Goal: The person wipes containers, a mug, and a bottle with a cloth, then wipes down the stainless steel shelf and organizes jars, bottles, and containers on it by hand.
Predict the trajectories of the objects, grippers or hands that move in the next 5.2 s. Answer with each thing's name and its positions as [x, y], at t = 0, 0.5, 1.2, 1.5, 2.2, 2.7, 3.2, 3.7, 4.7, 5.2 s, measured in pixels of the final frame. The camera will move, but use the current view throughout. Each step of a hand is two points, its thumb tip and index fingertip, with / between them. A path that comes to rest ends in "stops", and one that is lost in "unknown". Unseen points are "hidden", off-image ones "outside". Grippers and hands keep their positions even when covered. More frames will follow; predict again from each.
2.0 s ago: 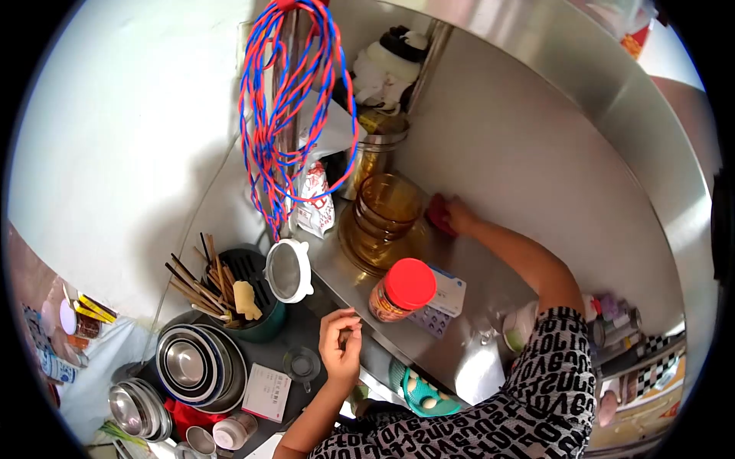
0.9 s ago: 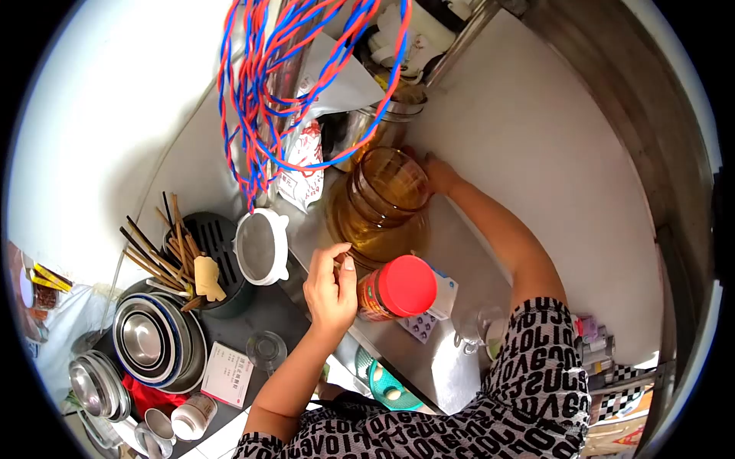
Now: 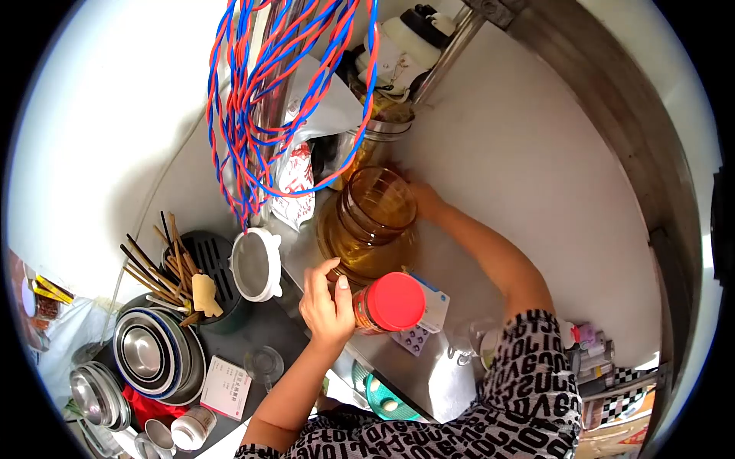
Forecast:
pink cloth: [459, 260] [427, 240] [441, 256] [493, 271] [433, 376] [430, 363] hidden hidden outside outside
black and white cartoon water bottle with strap: [407, 48] [407, 48] [407, 48] [407, 48] [407, 48] [415, 63] [423, 80] [583, 345] outside outside
left hand: [342, 277]/[336, 261] [346, 278]/[343, 265] [346, 284]/[347, 276] [355, 316]/[349, 294] [452, 174]/[450, 147] [435, 28]/[429, 2] [456, 94]/[456, 43] [577, 430]/[603, 457] outside outside
right hand: [399, 204]/[396, 193] [424, 231]/[420, 225] [446, 255]/[445, 247] [512, 270]/[510, 252] [431, 381]/[454, 356] [413, 380]/[432, 361] unknown

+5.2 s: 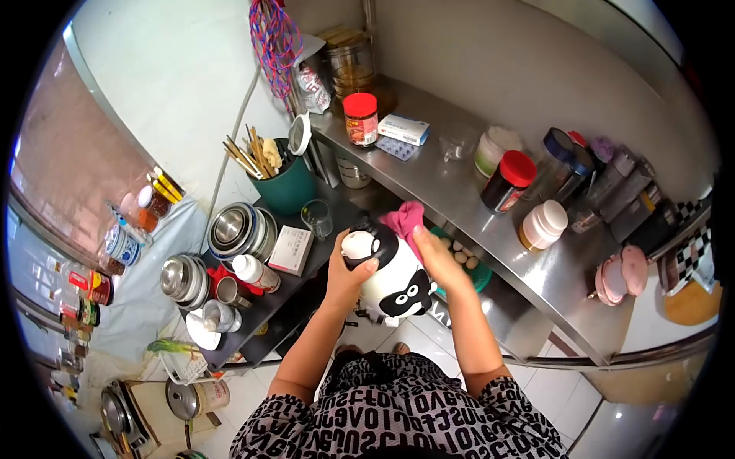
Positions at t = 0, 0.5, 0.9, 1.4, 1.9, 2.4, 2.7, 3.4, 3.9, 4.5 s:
pink cloth: [405, 224] [309, 264] [363, 265] [325, 306] [341, 316] [375, 337] [338, 325] [351, 285] [374, 328] [373, 310]
black and white cartoon water bottle with strap: [386, 269] [310, 258] [318, 296] [333, 336] [332, 334] [336, 336] [333, 340] [345, 346] [340, 344] [335, 341]
left hand: [375, 261]/[359, 229] [311, 258]/[301, 235] [310, 267]/[318, 254] [330, 284]/[352, 290] [337, 291]/[350, 287] [336, 299]/[349, 296] [335, 295]/[352, 295] [345, 340]/[357, 302] [345, 345]/[345, 304] [322, 296]/[342, 296]
right hand: [412, 230]/[400, 222] [300, 279]/[310, 229] [360, 265]/[350, 262] [314, 316]/[316, 287] [329, 333]/[329, 320] [375, 334]/[362, 329] [328, 334]/[327, 324] [355, 279]/[343, 272] [371, 336]/[367, 322] [367, 317]/[358, 319]

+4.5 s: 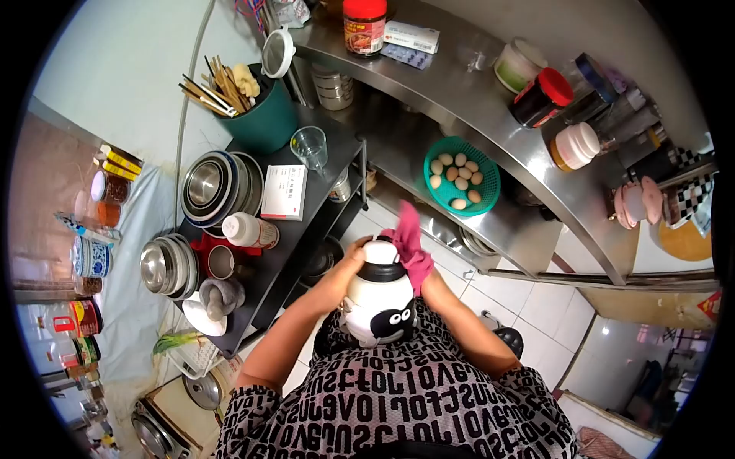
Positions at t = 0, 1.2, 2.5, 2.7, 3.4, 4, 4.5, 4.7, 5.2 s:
pink cloth: [410, 247] [403, 276] [379, 274] [406, 283] [428, 275] [391, 297] [437, 254] [461, 224] [413, 195]
black and white cartoon water bottle with strap: [380, 296] [368, 304] [384, 299] [387, 292] [391, 296] [397, 255] [393, 221] [364, 222] [381, 265]
left hand: [360, 246]/[376, 238] [367, 253]/[362, 256] [392, 252]/[406, 242] [392, 236]/[388, 243] [395, 249]/[394, 246] [412, 260]/[405, 213] [404, 272]/[350, 198] [349, 273]/[337, 203] [339, 295]/[368, 226]
right hand: [407, 257]/[392, 260] [418, 280]/[400, 262] [364, 299]/[366, 284] [412, 291]/[412, 286] [426, 269]/[417, 270] [440, 235]/[402, 232] [450, 230]/[423, 210] [473, 236]/[450, 209] [427, 201]/[387, 213]

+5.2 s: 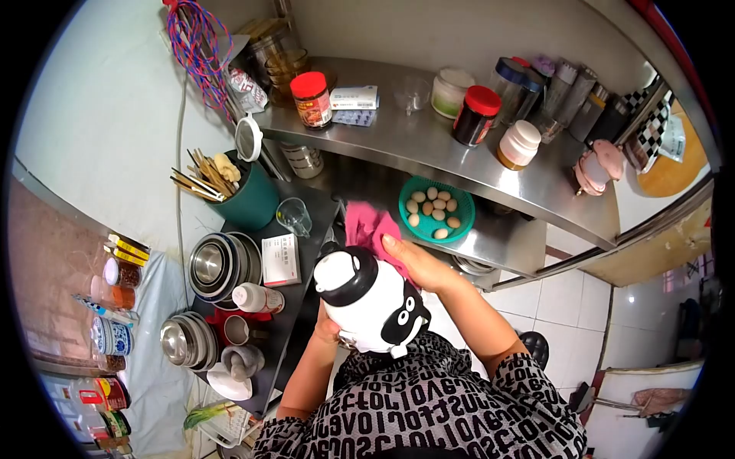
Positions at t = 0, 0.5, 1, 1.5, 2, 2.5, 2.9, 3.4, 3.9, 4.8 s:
pink cloth: [374, 234] [407, 252] [495, 297] [572, 226] [575, 228] [567, 222] [502, 164] [392, 125] stops
black and white cartoon water bottle with strap: [370, 298] [382, 316] [451, 248] [572, 181] stops
left hand: [337, 327]/[351, 269] [343, 333]/[361, 270] [440, 273]/[416, 214] [587, 203]/[559, 156] [577, 200]/[583, 173] [550, 197]/[555, 177] [424, 151]/[417, 126] [315, 145]/[314, 135] [332, 177]/[331, 169] [262, 355]/[255, 353]
right hand: [385, 235]/[361, 253] [418, 266]/[395, 270] [514, 288]/[497, 289] [593, 208]/[584, 205] [596, 215]/[592, 211] [580, 228]/[578, 201] [465, 170]/[477, 146] [381, 138]/[376, 119] [338, 154]/[332, 149] [248, 309]/[220, 301]

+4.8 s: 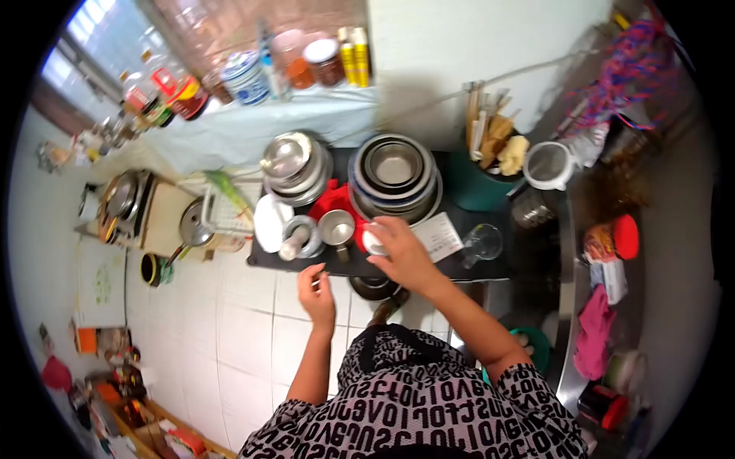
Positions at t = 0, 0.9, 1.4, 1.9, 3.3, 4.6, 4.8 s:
black and white cartoon water bottle with strap: outside outside outside outside [556, 354] outside [499, 428]
left hand: [323, 275]/[322, 267] [566, 357]/[569, 359] [554, 427]/[555, 432] [532, 452]/[542, 455] [549, 305]/[561, 326] [478, 444]/[502, 439] [510, 407]/[534, 404]
right hand: [372, 259]/[367, 226] [581, 372]/[595, 368] unknown

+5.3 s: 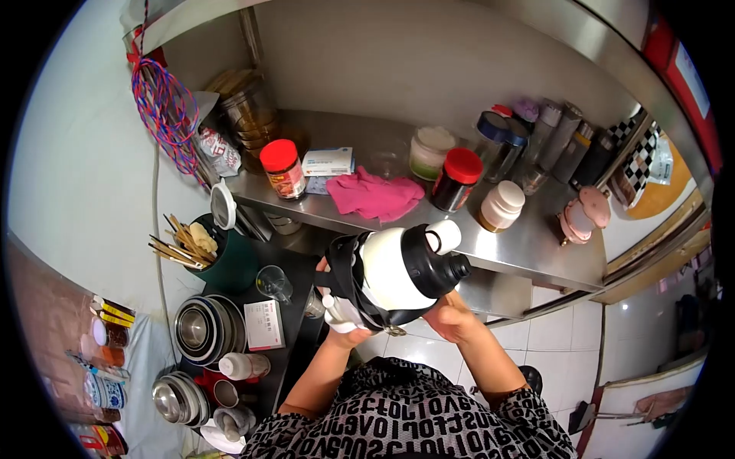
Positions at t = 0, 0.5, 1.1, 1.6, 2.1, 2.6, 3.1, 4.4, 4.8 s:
pink cloth: [374, 195] [374, 195] [374, 195] [374, 195] [374, 195] [374, 195] [362, 193] [367, 126] [310, 115]
black and white cartoon water bottle with strap: [390, 275] [311, 167] [241, 58] [223, 46] [220, 51] [225, 57] stops
left hand: [371, 328]/[333, 258] [305, 228]/[252, 183] [231, 93]/[203, 76] [233, 62]/[210, 62] [236, 64]/[211, 60] [261, 146]/[263, 140] [327, 191]/[333, 187] [341, 181]/[339, 171] [340, 184]/[339, 172]
right hand: [443, 314]/[409, 264] [316, 193]/[337, 140] [229, 60]/[256, 38] [215, 52]/[228, 32] [216, 51]/[242, 32] [266, 89]/[275, 77] [367, 198]/[371, 174] [352, 122]/[343, 119] [298, 119]/[289, 116]

